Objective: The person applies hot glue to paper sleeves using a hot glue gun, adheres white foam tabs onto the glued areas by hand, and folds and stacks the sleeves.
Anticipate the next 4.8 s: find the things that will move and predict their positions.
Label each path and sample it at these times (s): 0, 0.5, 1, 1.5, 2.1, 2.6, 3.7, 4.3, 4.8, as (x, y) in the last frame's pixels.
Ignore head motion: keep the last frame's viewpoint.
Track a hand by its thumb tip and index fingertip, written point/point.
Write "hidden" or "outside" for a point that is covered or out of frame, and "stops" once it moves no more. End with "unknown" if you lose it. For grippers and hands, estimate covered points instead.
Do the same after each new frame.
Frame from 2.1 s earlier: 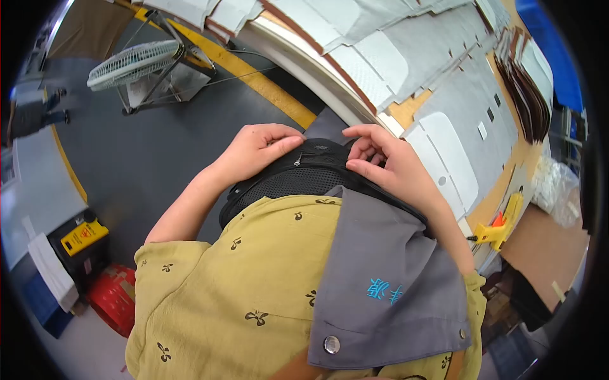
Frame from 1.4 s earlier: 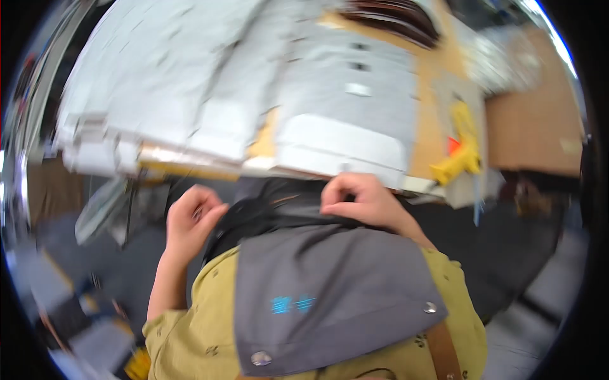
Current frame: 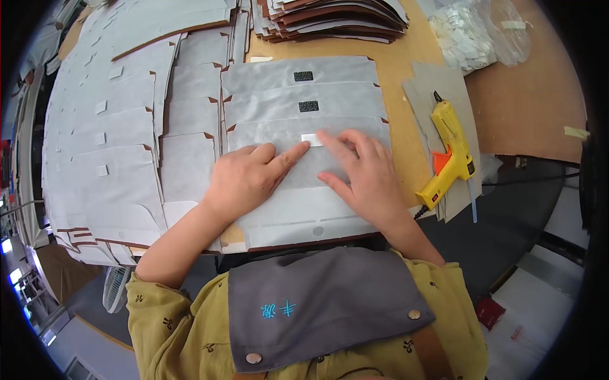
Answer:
yellow hot glue gun: (455, 152) (455, 152) (454, 151) (466, 148) (481, 154) (566, 266) (396, 136) stops
left hand: (283, 166)/(305, 141) (285, 168)/(307, 148) (415, 158)/(433, 149) (412, 157)/(430, 149) (424, 165)/(439, 153) (396, 173)/(408, 164) (266, 144)/(277, 118) (265, 146)/(275, 117) unknown
right hand: (327, 175)/(330, 134) (404, 163)/(418, 148) (435, 171)/(451, 182) (459, 173)/(453, 168) (471, 186)/(463, 167) unknown

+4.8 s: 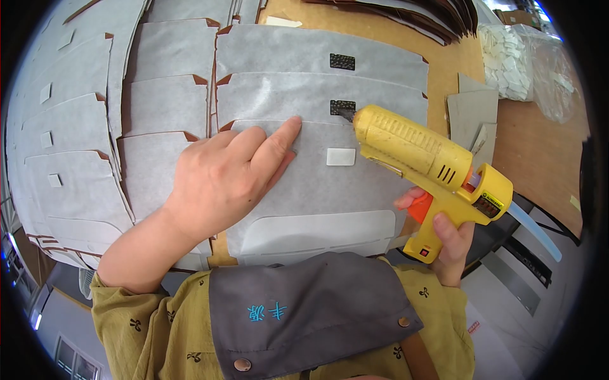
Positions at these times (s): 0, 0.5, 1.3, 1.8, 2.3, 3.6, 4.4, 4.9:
right hand: (436, 220)/(429, 169) (436, 212)/(424, 165) (441, 214)/(430, 169) (437, 213)/(424, 167) (442, 208)/(430, 169) stops

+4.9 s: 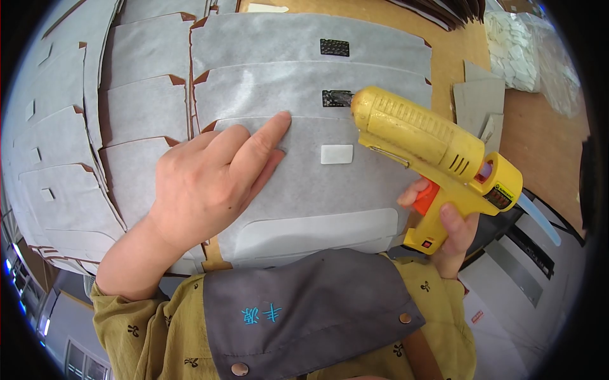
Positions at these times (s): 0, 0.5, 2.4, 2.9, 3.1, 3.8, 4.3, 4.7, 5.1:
yellow hot glue gun: (447, 165) (453, 164) (448, 167) (452, 169) (451, 169) (444, 168) (488, 165) (480, 167) (480, 167)
bunch of white foam tabs: hidden hidden hidden hidden hidden hidden (196, 226) (301, 296) (338, 302)
right hand: (444, 210)/(431, 161) (448, 207)/(436, 161) (443, 209)/(434, 162) (446, 209)/(436, 165) (447, 208)/(437, 164) (453, 205)/(431, 164) (493, 180)/(475, 165) (463, 231)/(465, 231) (346, 286)/(364, 278)

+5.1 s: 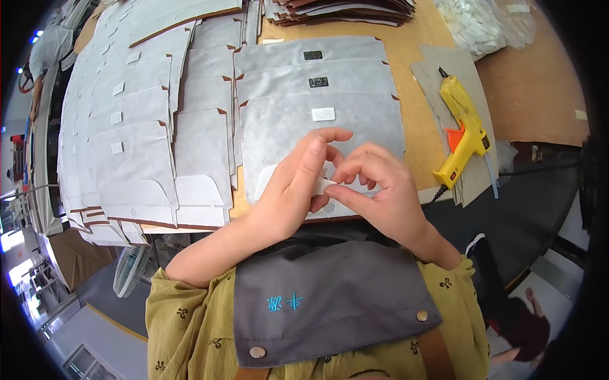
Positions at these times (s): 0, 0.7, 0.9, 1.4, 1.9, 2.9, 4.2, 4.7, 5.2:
white foam tab: (325, 185) (332, 153) (326, 151) (329, 147) (311, 85) (316, 81) stops
bunch of white foam tabs: (319, 188) (295, 173) (292, 170) (298, 165) hidden hidden hidden hidden hidden
left hand: (318, 131)/(347, 141) (331, 170)/(319, 167) (335, 171)/(321, 166) (320, 160)/(317, 153) (281, 97)/(281, 87) (293, 103)/(313, 84) (218, 274)/(219, 266) (231, 301)/(223, 288) (227, 294)/(219, 297)
right hand: (332, 191)/(343, 177) (352, 160)/(349, 149) (349, 166)/(340, 151) (343, 156)/(343, 147) (313, 83)/(326, 85) (353, 105)/(326, 83) (227, 272)/(220, 279) (231, 286)/(227, 288) (231, 282)/(224, 286)

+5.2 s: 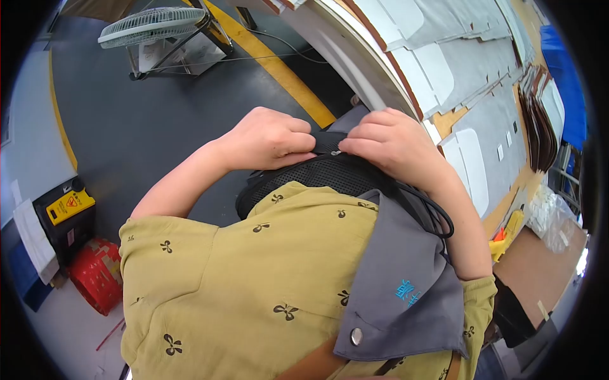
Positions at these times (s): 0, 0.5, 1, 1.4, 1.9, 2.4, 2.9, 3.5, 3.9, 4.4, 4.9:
left hand: (307, 155)/(297, 148) (312, 153)/(296, 143) (314, 154)/(300, 147) (318, 154)/(305, 147) (338, 106)/(329, 108) (377, 153)/(355, 141) (328, 147)/(312, 149) (508, 138)/(511, 138) (505, 136)/(517, 137) (503, 135)/(513, 138) (501, 132)/(514, 140)
right hand: (362, 154)/(350, 148) (382, 156)/(375, 147) (405, 164)/(398, 157) (414, 173)/(410, 163) (435, 166)/(435, 153) (458, 203)/(462, 192) (480, 226)/(485, 218) (504, 245)/(504, 249) (516, 172)/(523, 162) (508, 167)/(514, 148) (500, 158)/(512, 150)

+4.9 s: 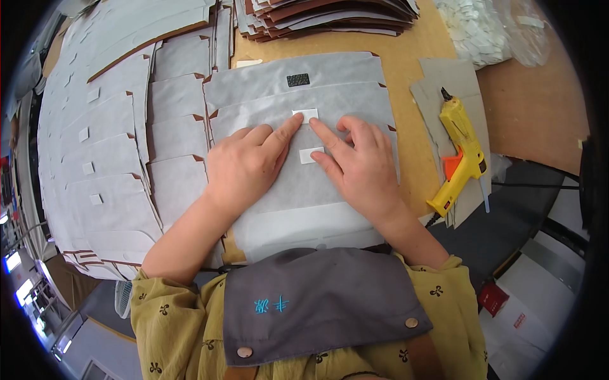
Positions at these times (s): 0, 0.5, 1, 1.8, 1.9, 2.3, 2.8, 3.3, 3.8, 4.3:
three overlapping grey paper sleeves: (304, 160) (304, 160) (304, 160) (304, 160) (304, 160) (304, 160) (304, 160) (308, 169) (324, 180) (322, 176)
left hand: (281, 139)/(301, 115) (282, 140)/(300, 116) (284, 139)/(300, 115) (283, 178)/(308, 156) (285, 177)/(310, 156) (282, 182)/(305, 163) (248, 175)/(253, 149) (230, 214)/(222, 191) (255, 242)/(245, 221) (361, 237)/(370, 215)
right hand: (319, 158)/(316, 126) (318, 152)/(320, 114) (314, 152)/(316, 112) (332, 178)/(327, 151) (344, 177)/(342, 148) (460, 191)/(473, 184) (405, 173)/(432, 153) (379, 161)/(386, 151) (388, 180)/(396, 151) (454, 184)/(467, 187)

